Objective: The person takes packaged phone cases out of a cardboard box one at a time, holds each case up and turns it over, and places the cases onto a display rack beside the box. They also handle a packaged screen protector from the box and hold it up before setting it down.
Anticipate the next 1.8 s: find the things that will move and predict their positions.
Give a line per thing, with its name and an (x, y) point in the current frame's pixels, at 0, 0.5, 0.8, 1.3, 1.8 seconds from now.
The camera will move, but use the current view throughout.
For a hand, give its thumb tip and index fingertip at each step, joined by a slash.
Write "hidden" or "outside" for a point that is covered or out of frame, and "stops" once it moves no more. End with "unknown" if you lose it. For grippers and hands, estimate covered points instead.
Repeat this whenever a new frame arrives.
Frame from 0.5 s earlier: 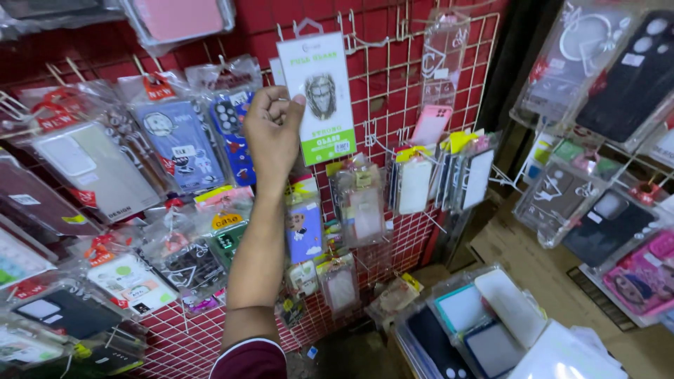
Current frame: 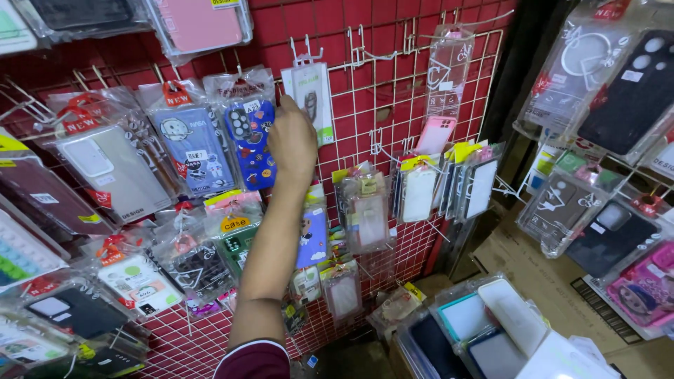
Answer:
white and green screen protector pack: (312, 103) (327, 141) (327, 141) hidden hidden
left hand: (304, 113)/(292, 106) (452, 292)/(450, 265) outside outside outside

